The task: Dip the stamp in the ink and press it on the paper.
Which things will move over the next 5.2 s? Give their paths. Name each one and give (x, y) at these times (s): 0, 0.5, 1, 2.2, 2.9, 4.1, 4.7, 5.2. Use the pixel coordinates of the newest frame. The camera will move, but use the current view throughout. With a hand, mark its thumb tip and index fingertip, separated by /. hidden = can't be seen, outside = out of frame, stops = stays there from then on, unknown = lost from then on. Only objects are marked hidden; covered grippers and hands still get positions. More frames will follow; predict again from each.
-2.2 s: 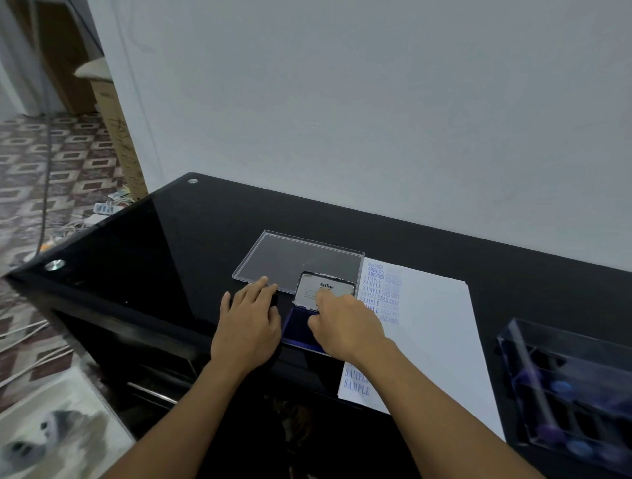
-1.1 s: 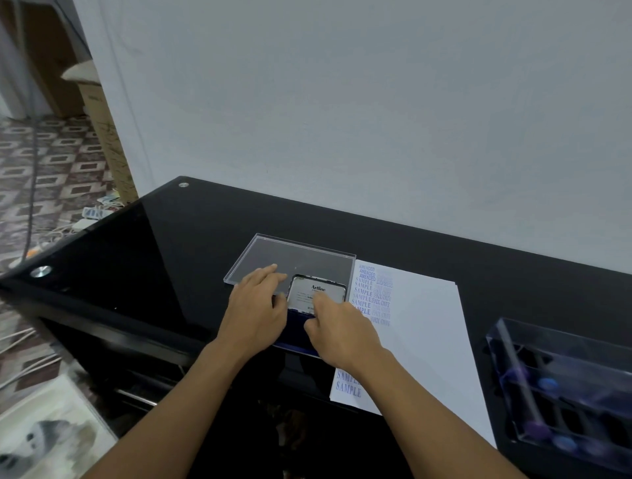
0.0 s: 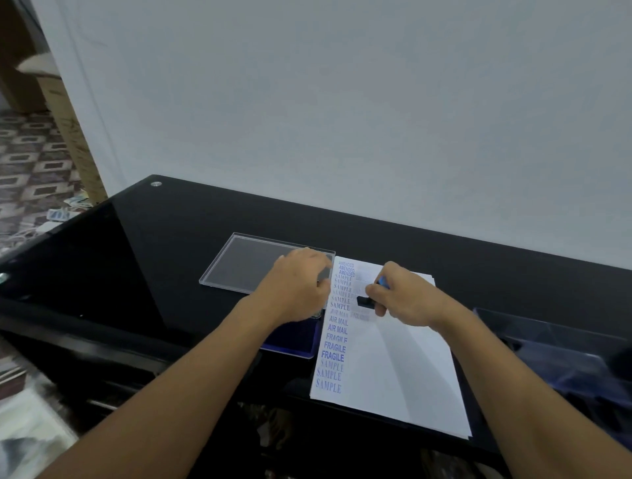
rubber stamp with blue knob and black base: (371, 295) (370, 308) (359, 313) hidden hidden hidden hidden hidden
left hand: (325, 277)/(330, 265) (344, 321)/(346, 293) (346, 329)/(340, 303) (343, 352)/(339, 310) stops
right hand: (369, 286)/(376, 290) (364, 295)/(373, 302) (350, 307)/(360, 305) (347, 312)/(357, 307) stops

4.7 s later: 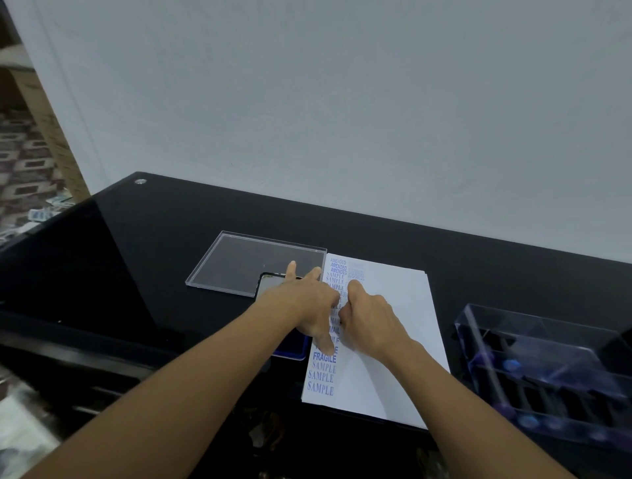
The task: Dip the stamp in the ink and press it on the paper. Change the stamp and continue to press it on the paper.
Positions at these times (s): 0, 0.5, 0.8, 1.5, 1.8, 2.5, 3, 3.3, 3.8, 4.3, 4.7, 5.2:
rubber stamp with blue knob and black base: hidden hidden hidden hidden hidden (412, 244) (419, 243) (433, 258) (554, 313) (618, 349) (606, 351) hidden
left hand: (333, 353)/(329, 312) (333, 353)/(329, 311) (334, 351)/(330, 309) (334, 351)/(331, 310) (334, 351)/(331, 310) (334, 268)/(332, 250) (339, 254)/(341, 238) (360, 257)/(357, 242) (475, 304)/(464, 287) (532, 335)/(524, 314) (533, 339)/(524, 305) (526, 335)/(519, 304)
right hand: (338, 310)/(350, 305) (339, 311)/(351, 305) (334, 313)/(348, 305) (332, 312)/(347, 302) (331, 314)/(346, 301) (402, 236)/(404, 246) (409, 236)/(408, 243) (417, 248)/(416, 255) (546, 296)/(536, 304) (585, 338)/(597, 343) (568, 334)/(576, 341) (579, 346)/(577, 358)

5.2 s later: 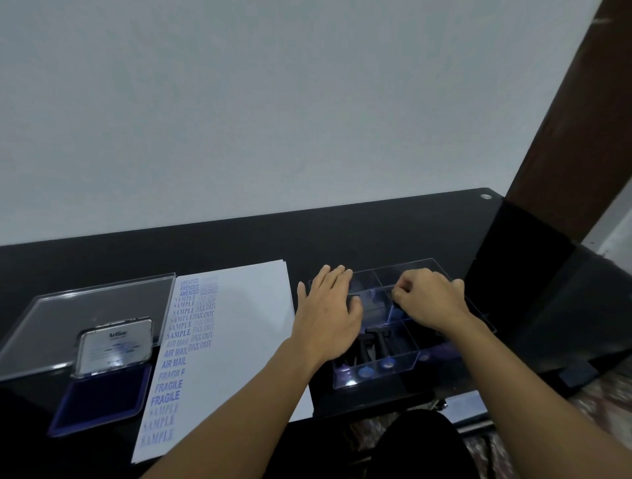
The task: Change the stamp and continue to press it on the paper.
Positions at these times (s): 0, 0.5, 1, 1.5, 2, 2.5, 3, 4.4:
rubber stamp with blue knob and black base: (352, 316) (352, 316) (355, 298) (359, 281) (295, 276) (188, 313) (88, 358) hidden
left hand: (354, 292)/(349, 265) (317, 288)/(317, 262) (314, 303)/(318, 280) (304, 300)/(299, 270) (235, 302)/(236, 276) (107, 330)/(112, 302) (45, 381)/(44, 354) (38, 391)/(28, 361)
right hand: (401, 284)/(401, 295) (363, 281)/(351, 285) (342, 302)/(342, 317) (350, 282)/(355, 284) (277, 278)/(289, 278) (178, 313)/(182, 310) (71, 360)/(83, 356) (61, 383)/(66, 378)

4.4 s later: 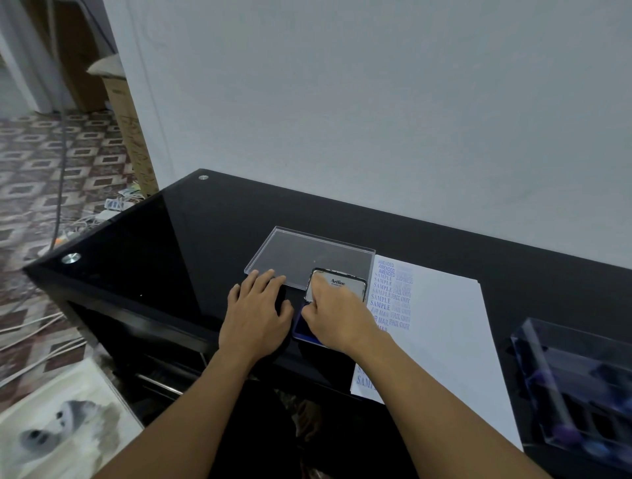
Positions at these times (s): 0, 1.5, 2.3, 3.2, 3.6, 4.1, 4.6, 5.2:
left hand: (287, 298)/(281, 272) (287, 297)/(282, 273) (285, 297)/(281, 272) (381, 315)/(383, 285) (382, 330)/(382, 307) (377, 359)/(382, 310) stops
right hand: (313, 301)/(319, 300) (311, 300)/(319, 299) (318, 295)/(325, 298) (405, 303)/(411, 310) (394, 312)/(402, 314) (391, 314)/(402, 316) (390, 316)/(404, 315) (385, 318)/(401, 311)

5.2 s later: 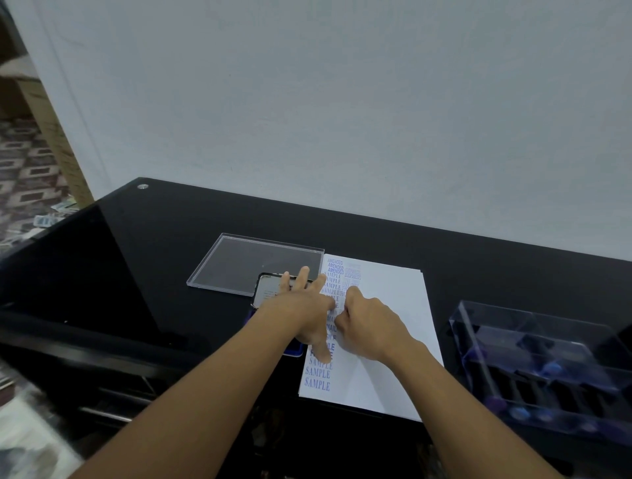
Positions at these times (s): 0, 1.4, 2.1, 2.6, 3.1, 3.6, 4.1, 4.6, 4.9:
rubber stamp with blue knob and black base: hidden (368, 284) (292, 299) (271, 292) hidden hidden hidden hidden hidden
left hand: (326, 358)/(333, 304) (289, 293)/(290, 269) (233, 303)/(228, 280) (231, 307)/(224, 283) stops
right hand: (332, 316)/(347, 308) (368, 268)/(373, 274) (291, 294)/(294, 295) (263, 294)/(265, 299) (254, 305)/(261, 304) stops

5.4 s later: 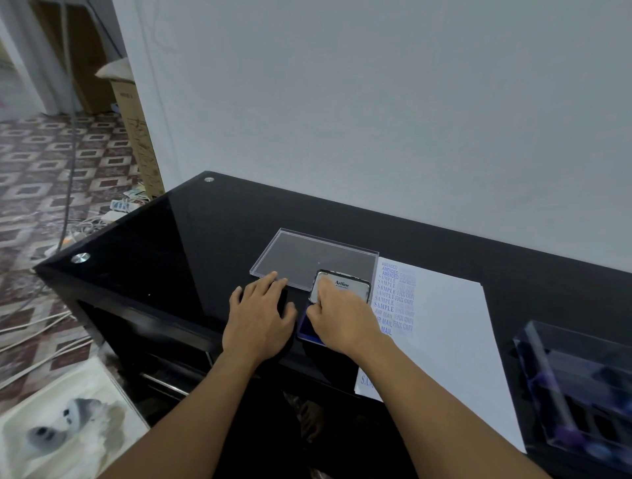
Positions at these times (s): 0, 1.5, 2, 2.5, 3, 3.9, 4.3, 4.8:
rubber stamp with blue knob and black base: hidden hidden (396, 306) (410, 326) (406, 328) (401, 332) stops
left hand: (290, 300)/(284, 275) (290, 301)/(283, 276) (345, 291)/(344, 264) (388, 359)/(397, 311) (385, 362)/(393, 312) stops
right hand: (317, 301)/(325, 302) (325, 303)/(330, 308) (398, 300)/(402, 302) (408, 322)/(413, 324) (401, 325)/(410, 327) stops

